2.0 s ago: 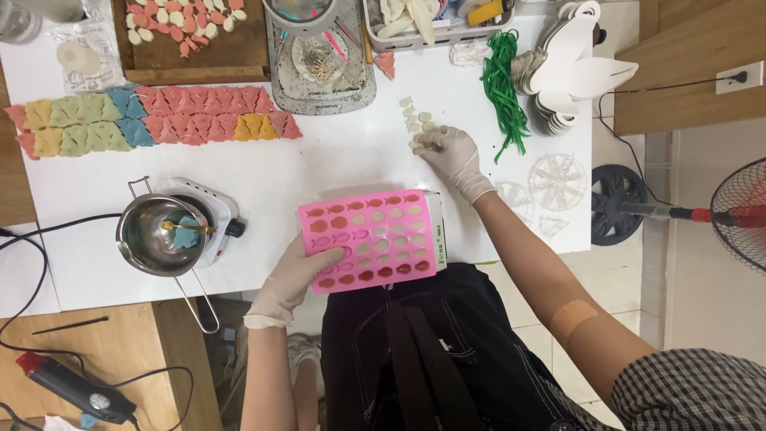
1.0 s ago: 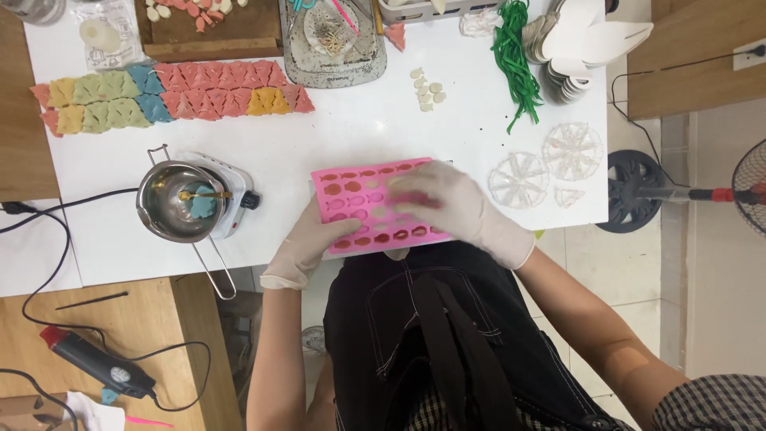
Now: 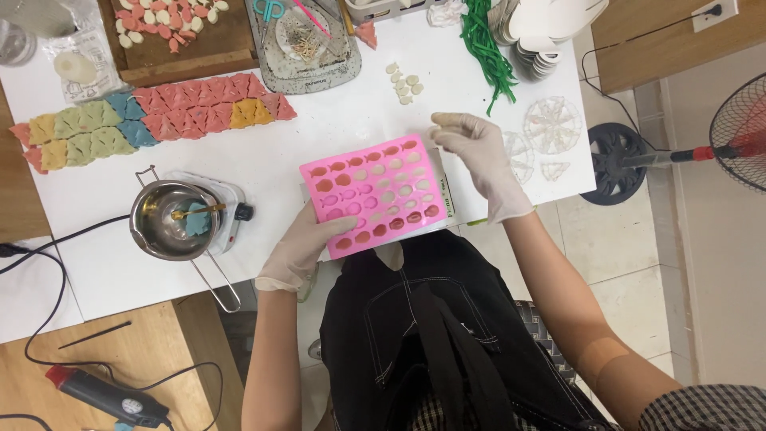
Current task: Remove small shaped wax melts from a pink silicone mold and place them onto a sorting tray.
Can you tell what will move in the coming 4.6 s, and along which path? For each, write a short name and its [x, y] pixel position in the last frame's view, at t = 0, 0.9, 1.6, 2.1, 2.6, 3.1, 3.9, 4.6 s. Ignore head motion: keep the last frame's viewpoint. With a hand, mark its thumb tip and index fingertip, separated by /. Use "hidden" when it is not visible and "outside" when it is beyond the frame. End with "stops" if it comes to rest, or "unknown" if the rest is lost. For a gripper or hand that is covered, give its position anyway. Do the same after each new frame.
pink silicone mold: [373, 195] [382, 209] [383, 208] [375, 201] [373, 207] [372, 209] [387, 216] [390, 220]
small white wax melt: [434, 129] [414, 77] stops
small white wax melt: hidden hidden hidden hidden hidden [364, 229] [438, 104] [421, 53]
left hand: [353, 221]/[348, 187] [358, 234]/[351, 206] [369, 237]/[349, 205] [358, 227]/[349, 199] [359, 222]/[363, 208] [357, 223]/[362, 210] [366, 231]/[367, 214] [367, 238]/[366, 230]
right hand: [437, 139]/[433, 124] [417, 74]/[418, 72] [421, 69]/[414, 62] [382, 239]/[371, 215] [384, 228]/[369, 206] [382, 236]/[365, 218] [448, 112]/[446, 105] [424, 63]/[420, 57]

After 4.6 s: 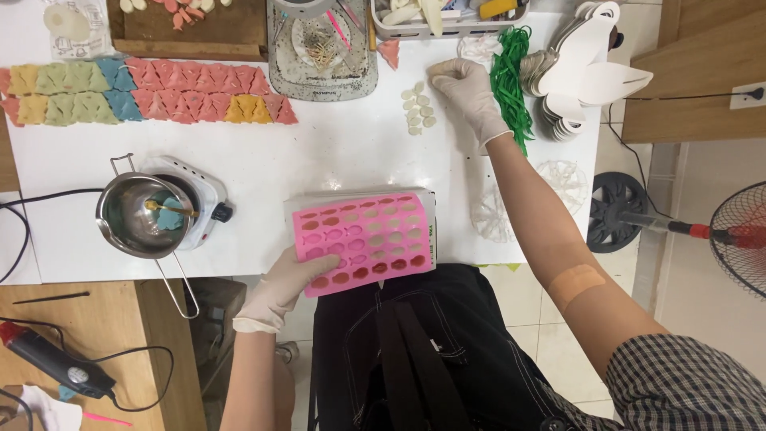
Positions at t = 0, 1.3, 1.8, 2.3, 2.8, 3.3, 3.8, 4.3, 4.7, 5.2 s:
pink silicone mold: [363, 243] [363, 242] [363, 243] [363, 242] [350, 242] [360, 220] [387, 210] [376, 237] [366, 231] [351, 233]
small white wax melt: [430, 75] [410, 77] [407, 83] [402, 76] stops
left hand: [335, 260]/[338, 247] [336, 260]/[338, 249] [335, 261]/[338, 247] [334, 261]/[338, 244] [326, 255]/[332, 235] [260, 237]/[286, 231] [347, 280]/[356, 273] [338, 268]/[342, 255] [299, 241]/[300, 231] [293, 230]/[301, 224]
right hand: [434, 81]/[431, 73] [418, 81]/[412, 71] [408, 83]/[407, 76] [416, 73]/[410, 66] [298, 237]/[264, 212] [329, 156]/[330, 159] [425, 148]/[417, 151] [452, 227]/[446, 228] [428, 246]/[427, 248] [402, 252]/[402, 236]

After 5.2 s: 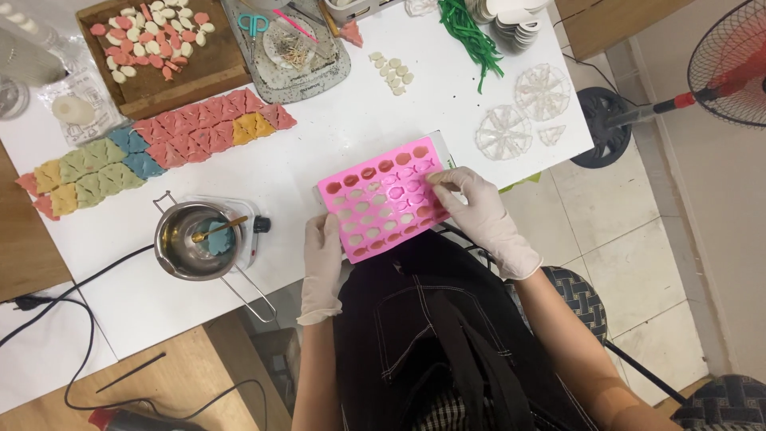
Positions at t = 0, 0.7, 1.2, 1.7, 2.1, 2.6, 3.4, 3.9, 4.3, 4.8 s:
small white wax melt: hidden hidden [344, 209] [355, 203] [428, 134] [413, 102] [412, 99] [406, 86] stops
small white wax melt: hidden hidden hidden hidden hidden hidden hidden hidden [348, 211] [367, 178]
left hand: [333, 219]/[337, 215] [333, 204]/[332, 197] [335, 205]/[341, 202] [336, 206]/[343, 200] [333, 206]/[335, 201] [332, 207]/[335, 204] [332, 211]/[336, 209] [339, 222]/[342, 220] [339, 219]/[346, 217] [338, 212]/[342, 207]
right hand: [440, 191]/[434, 178] [361, 211]/[353, 188] [345, 214]/[352, 189] [352, 207]/[352, 191] [428, 140]/[428, 121] [411, 104]/[415, 98] [415, 98]/[416, 82] [420, 128]/[408, 107] [359, 224]/[349, 193] [368, 190]/[364, 171]

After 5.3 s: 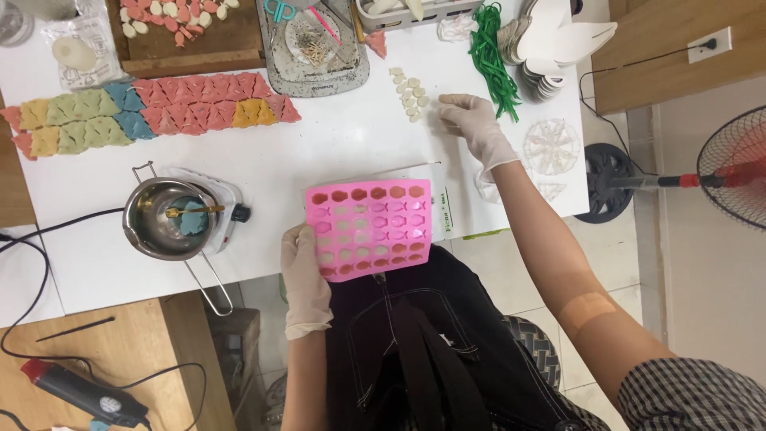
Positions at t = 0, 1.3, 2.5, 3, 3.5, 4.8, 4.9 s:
pink silicone mold: [369, 230] [374, 226] [364, 212] [357, 213] [357, 223] [363, 228] [362, 228]
small white wax melt: hidden hidden [332, 217] [409, 145] [436, 68] [405, 60] [395, 56]
left hand: [307, 230]/[313, 225] [305, 234]/[311, 225] [316, 214]/[325, 206] [297, 211]/[304, 204] [299, 222]/[301, 215] [301, 230]/[303, 226] [297, 227]/[300, 222]
right hand: [443, 108]/[442, 100] [440, 100]/[441, 96] [334, 228]/[346, 203] [421, 146]/[415, 131] [437, 72]/[435, 62] [411, 52]/[406, 48] [416, 39]/[414, 34]

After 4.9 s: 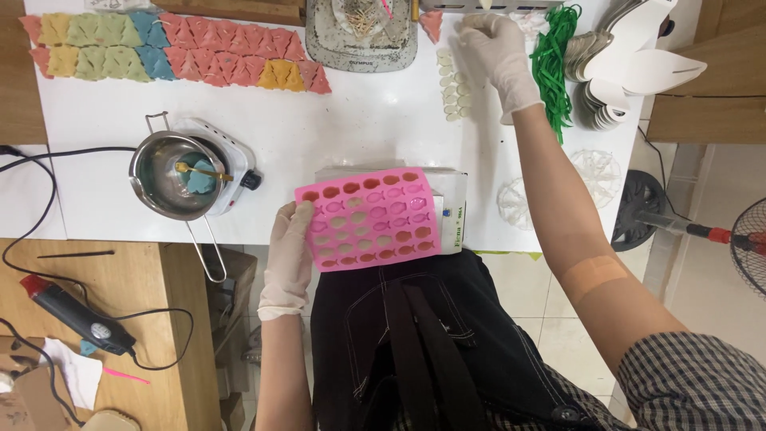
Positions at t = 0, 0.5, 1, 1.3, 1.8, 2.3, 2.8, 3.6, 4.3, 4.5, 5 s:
pink silicone mold: [369, 219] [356, 214] [359, 207] [361, 207] [366, 211] [363, 221] [366, 219] [369, 205] [364, 204] [370, 199] [375, 203]
small white wax melt: hidden hidden [349, 200] [349, 200] [440, 139] [455, 38] [447, 39] [446, 31] stops
small white wax melt: hidden hidden hidden hidden hidden hidden hidden hidden [329, 216] [343, 208] [491, 124]
left hand: [303, 206]/[307, 200] [329, 212]/[332, 196] [332, 208]/[337, 193] [333, 204]/[340, 189] [333, 206]/[336, 186] [329, 218]/[329, 204] [331, 219]/[330, 205] [320, 214]/[311, 176] [321, 208]/[323, 186] [327, 207]/[331, 189] [327, 210]/[330, 196]
right hand: [466, 29]/[465, 23] [364, 221]/[364, 191] [343, 214]/[353, 184] [344, 210]/[353, 186] [449, 144]/[440, 135] [461, 34]/[460, 32] [455, 32]/[450, 26] [484, 75]/[477, 66] [329, 230]/[335, 196] [342, 218]/[344, 196] [501, 112]/[504, 104]

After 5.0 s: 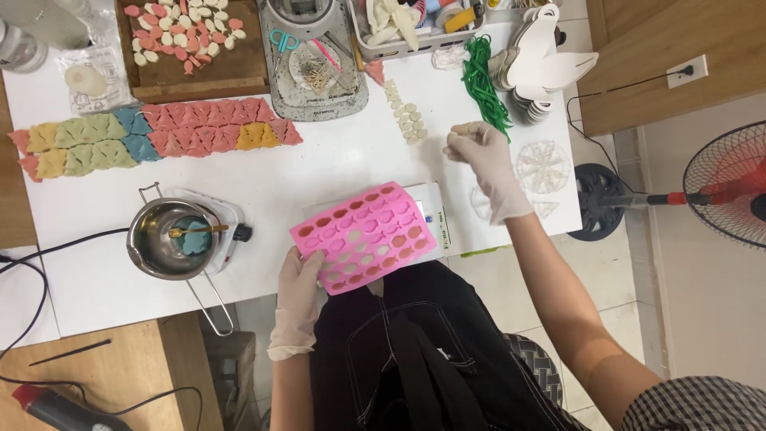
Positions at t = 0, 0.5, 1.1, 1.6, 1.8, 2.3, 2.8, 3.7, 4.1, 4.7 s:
small white wax melt: [449, 148] [415, 100] [413, 100] stops
small white wax melt: hidden hidden hidden hidden hidden [351, 242] [423, 79] [415, 85] [404, 88] [381, 96]
left hand: [319, 253]/[319, 240] [321, 262]/[318, 250] [322, 265]/[317, 250] [332, 260]/[325, 239] [329, 258]/[325, 237] [331, 261]/[330, 238] [329, 264]/[319, 241] [332, 266]/[322, 244] [321, 265]/[325, 241] [314, 257]/[321, 248]
right hand: [454, 136]/[455, 130] [417, 99]/[417, 94] [414, 97]/[413, 92] [402, 169]/[396, 157] [368, 261]/[354, 234] [363, 251]/[352, 232] [425, 81]/[426, 73] [418, 79]/[417, 77] [407, 136]/[400, 126] [329, 269]/[314, 243]

